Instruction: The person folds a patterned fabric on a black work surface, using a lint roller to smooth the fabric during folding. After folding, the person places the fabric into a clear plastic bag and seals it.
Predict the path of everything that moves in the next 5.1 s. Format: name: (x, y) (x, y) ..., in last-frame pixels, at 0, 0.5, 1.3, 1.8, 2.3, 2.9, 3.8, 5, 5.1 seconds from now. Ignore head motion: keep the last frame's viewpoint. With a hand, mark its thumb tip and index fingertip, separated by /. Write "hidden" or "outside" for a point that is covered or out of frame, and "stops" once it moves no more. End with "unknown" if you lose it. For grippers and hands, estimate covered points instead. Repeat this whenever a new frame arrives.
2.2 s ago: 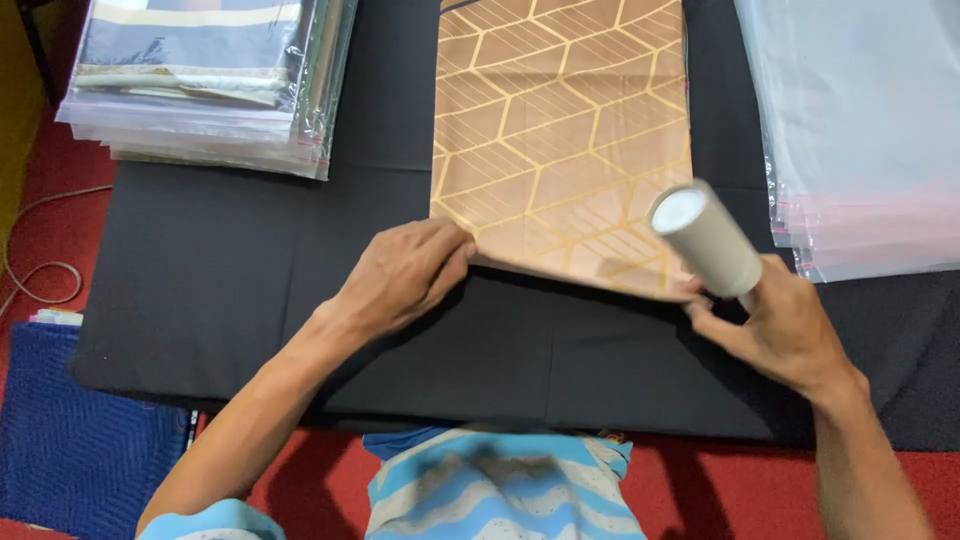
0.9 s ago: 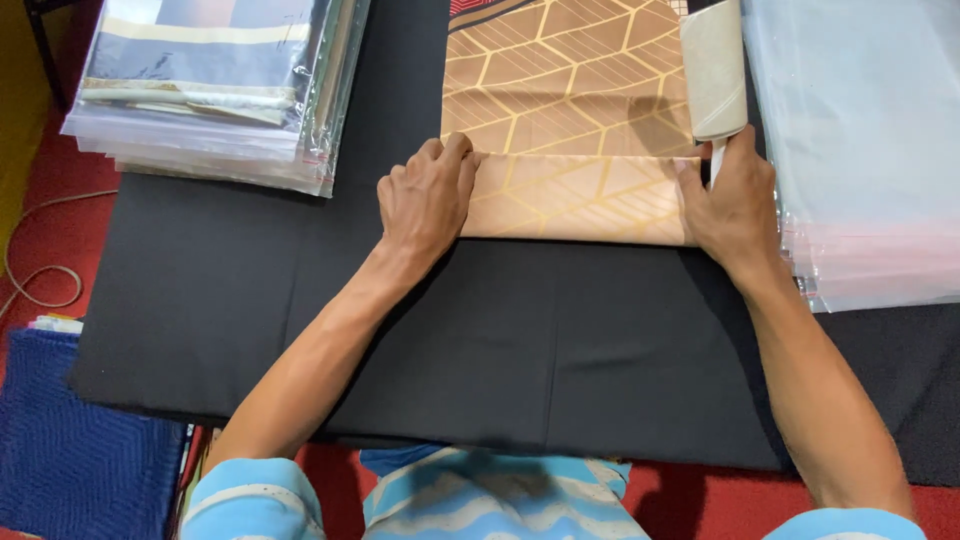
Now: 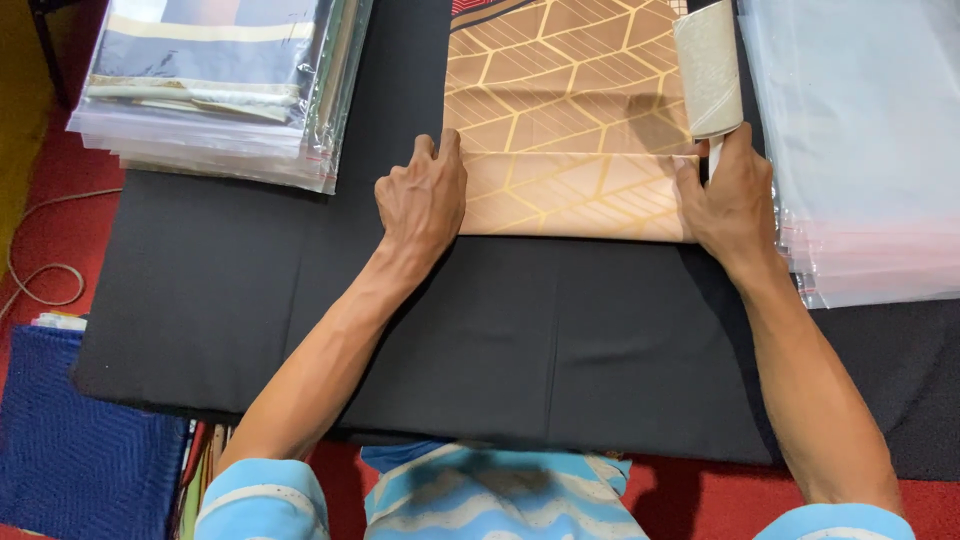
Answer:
white lint roller: (711, 85) (717, 89) (770, 83) (538, 216) (545, 210) (609, 195) (585, 229) (463, 218) (485, 216)
left hand: (451, 163)/(447, 146) (448, 167)/(447, 145) (458, 153)/(440, 105) (477, 201)/(482, 150) (486, 199)/(485, 144) (492, 206)/(474, 148) (486, 205)/(473, 143) (402, 118)/(413, 94) (403, 120)/(411, 94)
right hand: (689, 160)/(713, 147) (691, 165)/(714, 149) (741, 140)/(760, 152) (560, 274)/(571, 259) (559, 271)/(572, 253) (615, 254)/(628, 251) (588, 290)/(600, 288) (467, 280)/(487, 280) (483, 276)/(503, 280)

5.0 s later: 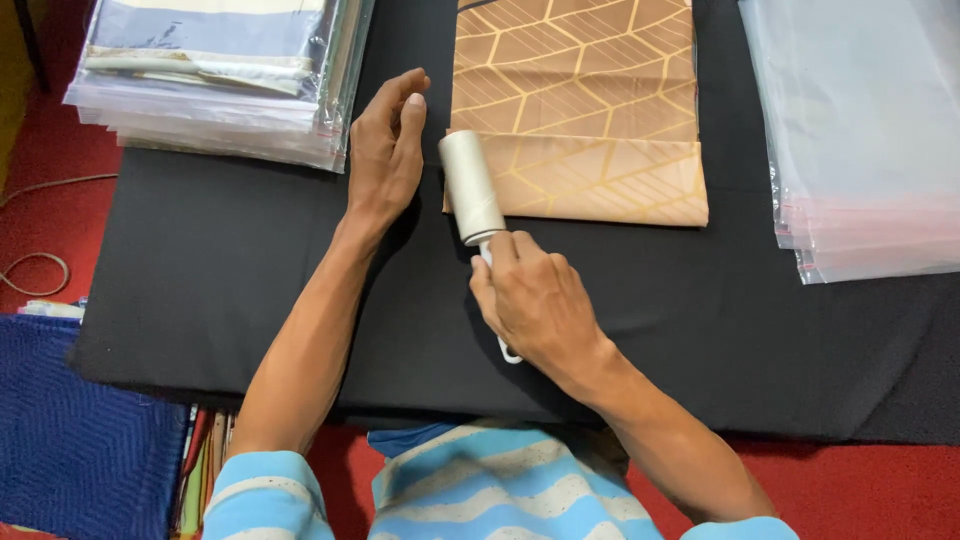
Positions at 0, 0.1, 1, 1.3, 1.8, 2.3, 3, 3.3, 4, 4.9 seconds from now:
tan patterned fabric: (576, 108) (576, 108) (571, 108) (573, 114) (584, 112) (586, 112) (586, 113) (578, 105) (588, 62) (555, 151)
white lint roller: (475, 199) (497, 197) (606, 177) (694, 165) (569, 198) (608, 199) (741, 177) (692, 195) (892, 93) (600, 220)
left hand: (415, 97)/(425, 73) (416, 98)/(423, 72) (466, 176)/(471, 119) (461, 166)/(469, 110) (463, 170)/(476, 114) (472, 171)/(484, 111) (495, 235)/(507, 167) (484, 200)/(472, 203) (447, 111)/(461, 101) (554, 345)/(574, 287)
right hand: (479, 262)/(499, 262) (495, 258)/(514, 263) (600, 230)/(622, 241) (679, 219)/(699, 230) (569, 259)/(589, 246) (600, 267)/(622, 270) (770, 240)/(780, 230) (675, 253)/(718, 228) (748, 155)/(762, 168) (656, 261)/(645, 228)

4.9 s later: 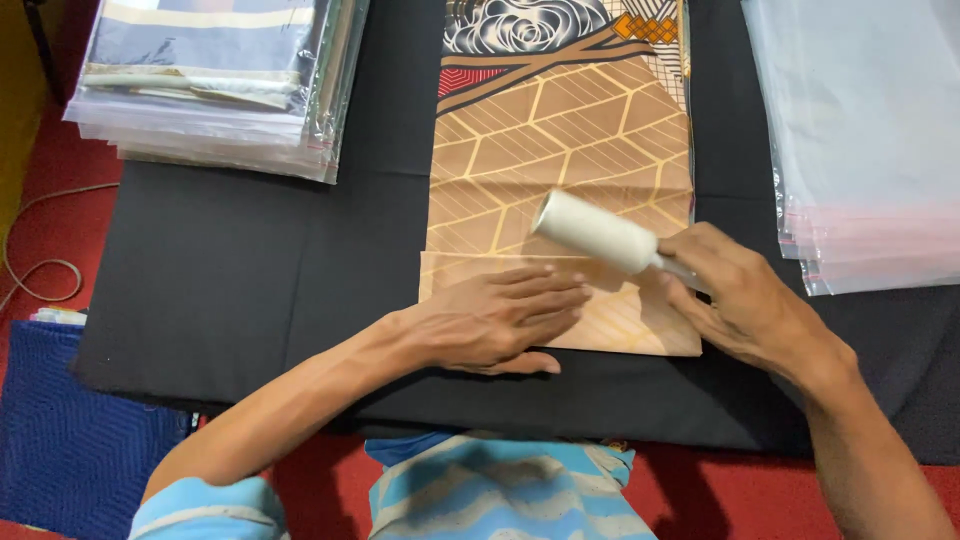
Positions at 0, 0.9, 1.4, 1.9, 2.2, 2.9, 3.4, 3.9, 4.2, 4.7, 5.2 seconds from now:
white lint roller: (607, 239) (640, 123) (605, 99) (547, 209) (550, 116) (514, 143) (512, 59) (539, 42) (568, 108) (666, 12) outside
left hand: (557, 371)/(579, 310) (573, 349)/(608, 301) (566, 329)/(599, 295) (564, 329)/(597, 293) (568, 329)/(594, 298) (567, 329)/(593, 298) (564, 331)/(600, 295) stops
right hand: (665, 283)/(654, 248) (711, 165)/(697, 133) (654, 125)/(658, 110) (625, 213)/(606, 193) (611, 134)/(601, 115) (580, 148)/(572, 128) (568, 78)/(561, 60) (600, 73)/(591, 61) (629, 125)/(618, 105) (725, 64)/(719, 42) (761, 40)/(763, 20)

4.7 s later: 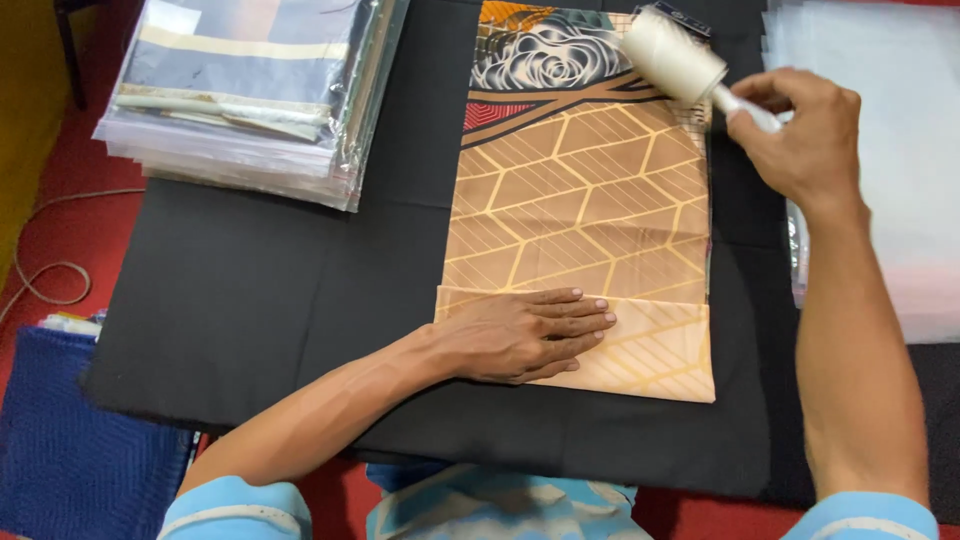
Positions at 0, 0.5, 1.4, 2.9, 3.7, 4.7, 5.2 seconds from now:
white lint roller: (682, 63) (738, 40) (660, 187) (697, 258) (733, 240) (628, 326) (658, 344)
left hand: (573, 365)/(612, 334) (575, 367)/(612, 334) (573, 366)/(605, 331) (472, 289)/(465, 277) (476, 279)/(480, 259) (473, 326)/(481, 263) (469, 324)/(466, 260)
right hand: (739, 114)/(733, 93) (774, 93)/(775, 74) (696, 263)/(697, 233) (698, 319)/(721, 308) (728, 306)/(744, 308) (633, 414)/(649, 401) (661, 426)/(672, 413)

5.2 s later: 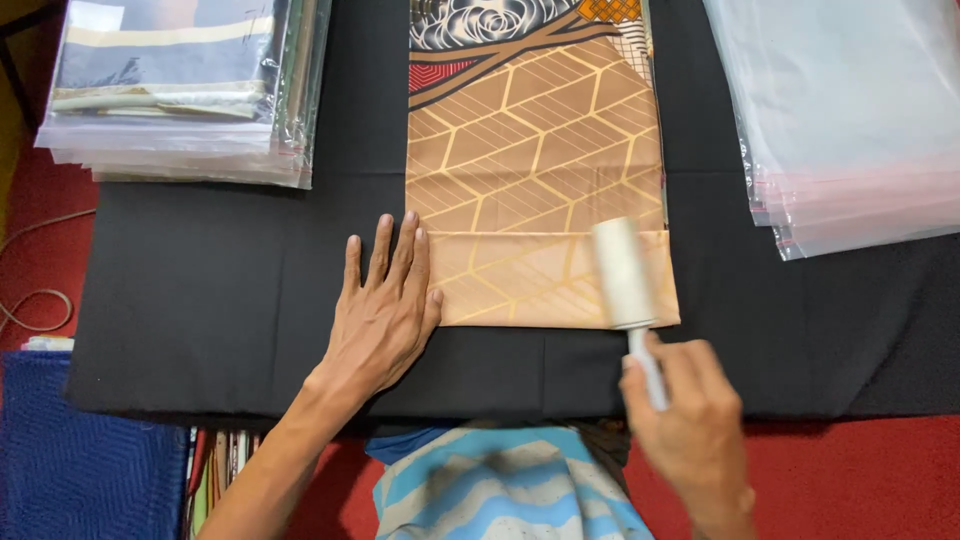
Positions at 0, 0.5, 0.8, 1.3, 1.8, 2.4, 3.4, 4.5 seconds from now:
tan patterned fabric: (535, 162) (536, 162) (534, 162) (532, 163) (525, 146) (539, 223) (540, 173) (543, 176)
white lint roller: (626, 287) (509, 328) (647, 285) (694, 254) (657, 249) (746, 108) outside (724, 158)
left hand: (438, 293)/(426, 229) (438, 294)/(425, 229) (437, 296)/(423, 231) (446, 317)/(448, 299) (423, 310)/(426, 294) (415, 223)/(372, 245) (417, 71)/(414, 83) (413, 275)/(420, 247)
right hand: (637, 364)/(646, 351) (541, 396)/(543, 375) (658, 362)/(669, 348) (680, 329)/(709, 336) (654, 306)/(645, 276) (689, 219)/(744, 214) (645, 71)/(672, 62) (689, 241)/(713, 238)

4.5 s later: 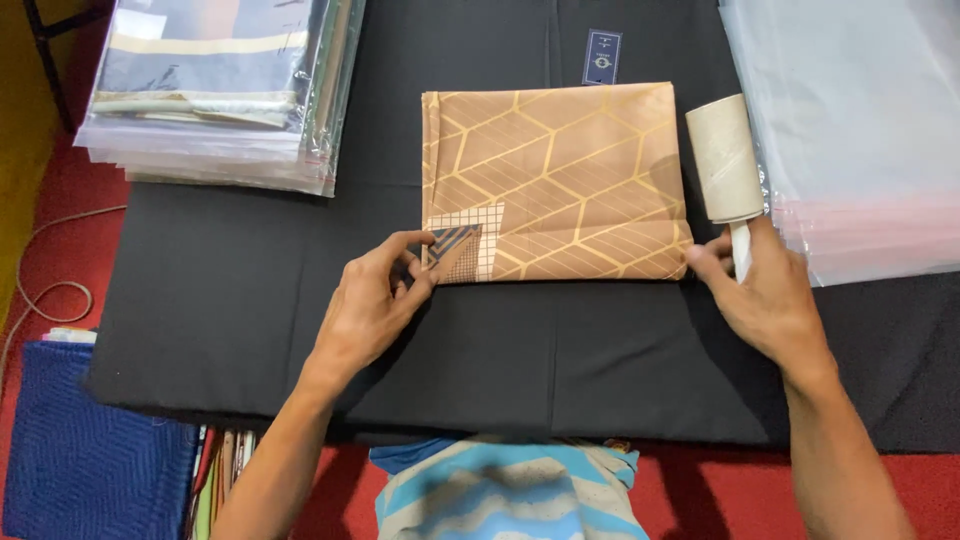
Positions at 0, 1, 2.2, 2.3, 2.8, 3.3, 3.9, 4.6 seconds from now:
white lint roller: (729, 172) (710, 245) (580, 200) (630, 187) (532, 157) (674, 110) (709, 148) (721, 191)
left hand: (428, 274)/(435, 247) (479, 275)/(474, 209) (492, 181)/(477, 118) (494, 183)/(478, 121) (483, 153)/(475, 96) (461, 131)/(459, 85) (455, 130)/(455, 87) (458, 136)/(455, 92)
right hand: (694, 251)/(717, 249) (709, 319)/(721, 308) (594, 271)/(611, 260) (633, 256)/(657, 249) (554, 220)/(571, 211) (665, 181)/(687, 174) (704, 207)/(720, 198) (715, 256)/(732, 252)

